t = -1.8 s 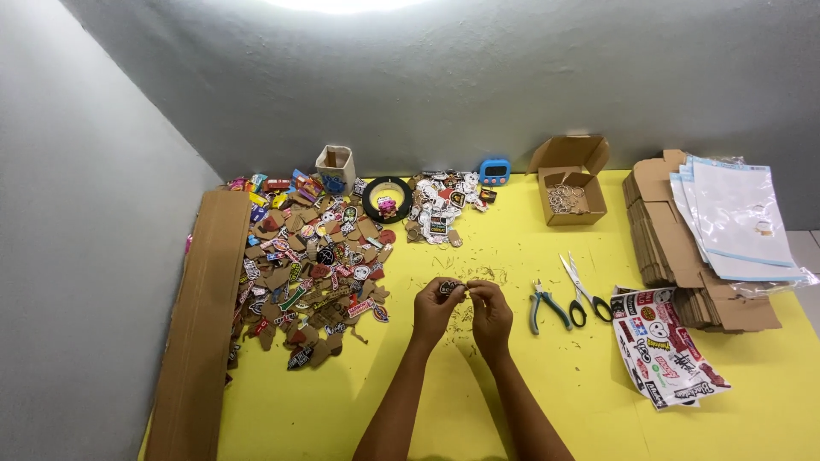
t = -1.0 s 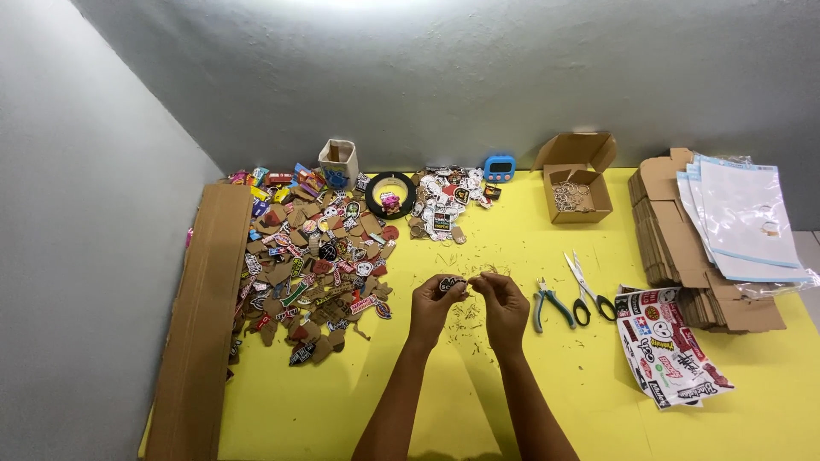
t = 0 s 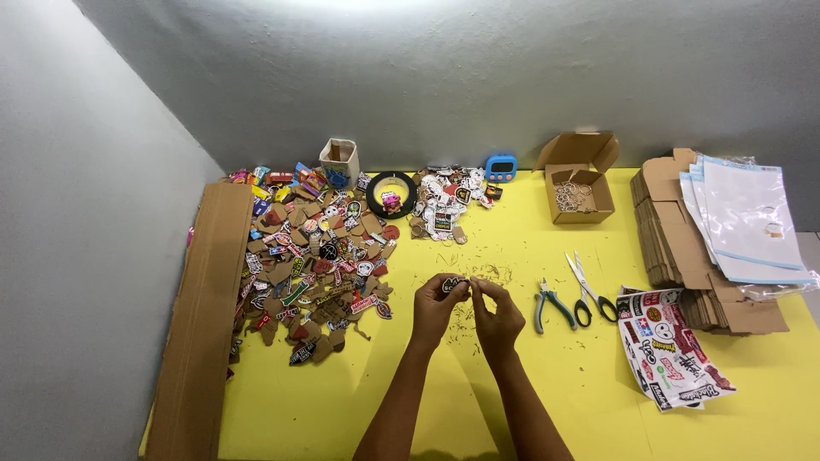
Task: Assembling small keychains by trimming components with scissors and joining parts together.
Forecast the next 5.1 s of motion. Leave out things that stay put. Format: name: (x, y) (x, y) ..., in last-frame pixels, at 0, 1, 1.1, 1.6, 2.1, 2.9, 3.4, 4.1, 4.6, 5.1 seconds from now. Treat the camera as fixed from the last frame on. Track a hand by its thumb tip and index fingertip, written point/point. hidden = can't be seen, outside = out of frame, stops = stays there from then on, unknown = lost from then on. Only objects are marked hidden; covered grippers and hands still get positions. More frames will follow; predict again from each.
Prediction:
left hand: (464, 284)/(464, 279) (471, 290)/(471, 286) (469, 288)/(469, 284) (468, 288)/(467, 285) (475, 292)/(475, 288) (476, 292)/(478, 287) (472, 291)/(474, 288) (466, 284)/(467, 280) (461, 284)/(461, 281) (442, 266)/(428, 257)
right hand: (473, 282)/(477, 286) (480, 288)/(478, 290) (478, 291)/(476, 293) (482, 292)/(477, 294) (484, 291)/(480, 294) (485, 291)/(483, 294) (482, 290)/(479, 292) (499, 297)/(491, 300) (510, 289)/(510, 290) (529, 272)/(533, 275)

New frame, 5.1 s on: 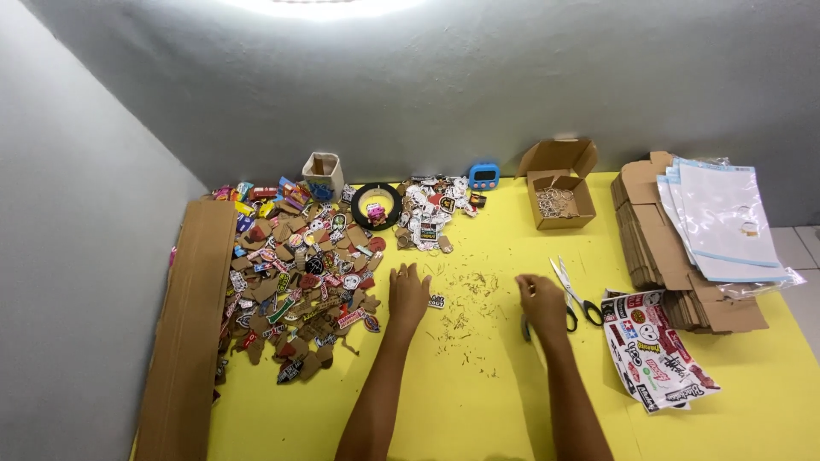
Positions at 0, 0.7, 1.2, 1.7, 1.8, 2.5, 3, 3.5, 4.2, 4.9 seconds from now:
small metal key ring with chain: hidden hidden hidden hidden hidden (547, 198) (481, 280) (465, 291) (456, 303) (455, 304)
left hand: (428, 276)/(414, 267) (429, 270)/(421, 259) (430, 271)/(420, 257) (430, 271)/(418, 257) (430, 272)/(418, 258) (432, 275)/(418, 260) (476, 290)/(469, 279) (463, 296)/(461, 294) (456, 308)/(449, 295) (455, 309)/(447, 300)
right hand: (515, 279)/(519, 282) (552, 216)/(549, 210) (559, 191)/(557, 191) (563, 197)/(557, 191) (564, 193)/(557, 187) (552, 197)/(548, 193) (495, 272)/(487, 269) (479, 287)/(470, 284) (463, 307)/(458, 301) (462, 305)/(456, 301)

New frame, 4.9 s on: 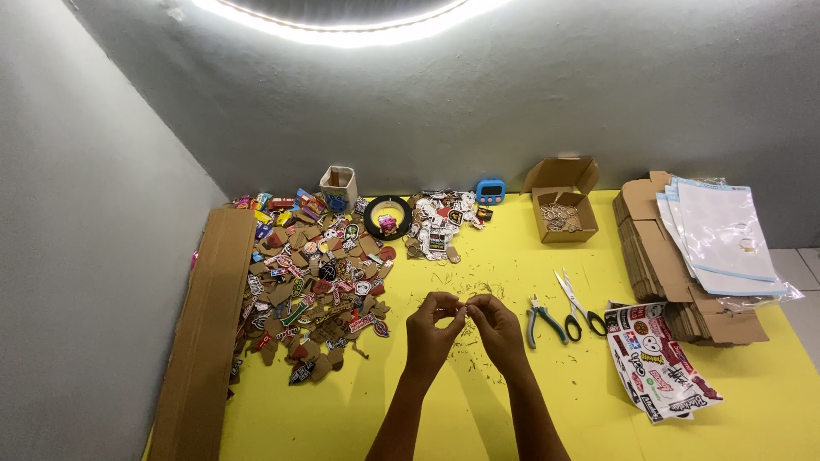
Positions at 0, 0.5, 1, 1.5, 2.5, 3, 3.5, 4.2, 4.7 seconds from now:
left hand: (463, 310)/(456, 301) (466, 312)/(457, 303) (471, 306)/(454, 300) (472, 308)/(454, 302) (470, 310)/(463, 301) (469, 310)/(464, 300) (466, 305)/(461, 299) (475, 310)/(474, 307) (473, 306)/(472, 305)

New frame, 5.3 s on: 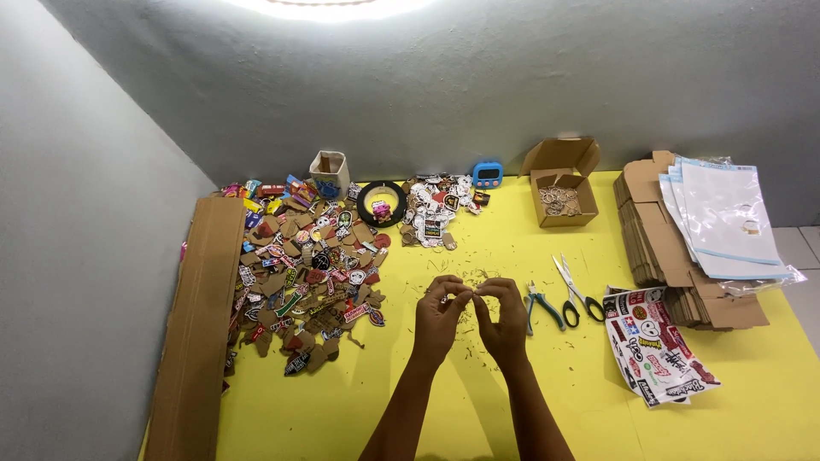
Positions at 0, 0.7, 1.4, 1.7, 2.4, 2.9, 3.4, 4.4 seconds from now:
small metal key ring with chain: (471, 293) (476, 292) (472, 292) (451, 287) (415, 274) (444, 277) (451, 278) (459, 286)
teal-handled pliers: (538, 302) (538, 302) (538, 302) (538, 302) (529, 293) (470, 295) (475, 292) (482, 298)
left hand: (470, 291)/(470, 295) (474, 293)/(474, 294) (472, 295)/(469, 293) (456, 287)/(456, 287) (421, 274)/(419, 271) (446, 277)/(447, 277) (453, 279)/(452, 280) (461, 287)/(460, 286)
right hand: (475, 294)/(477, 294) (480, 294)/(479, 297) (478, 292)/(475, 295) (477, 294)/(481, 286) (514, 307)/(536, 299) (457, 302)/(471, 294) (458, 303)/(480, 287) (468, 307)/(480, 293)

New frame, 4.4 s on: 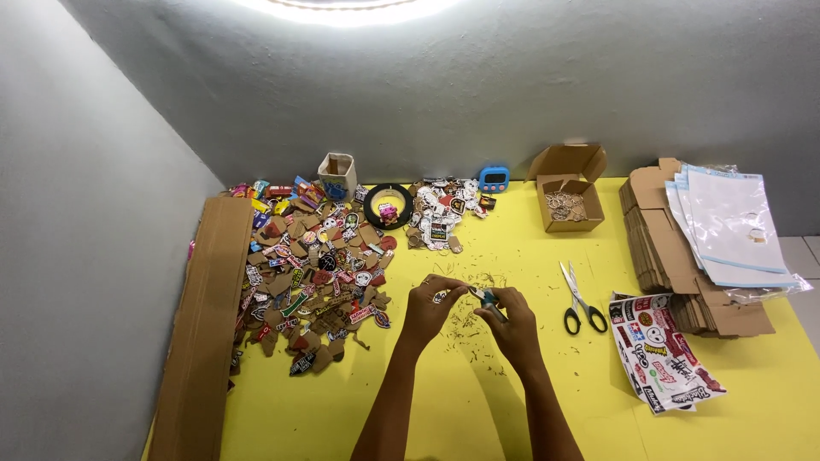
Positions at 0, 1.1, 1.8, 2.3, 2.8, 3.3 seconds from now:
left hand: (467, 289)/(467, 288) (465, 291)/(454, 285) (463, 297)/(453, 281) (462, 297)/(456, 281) (464, 296)/(459, 282) (461, 293)/(453, 274)

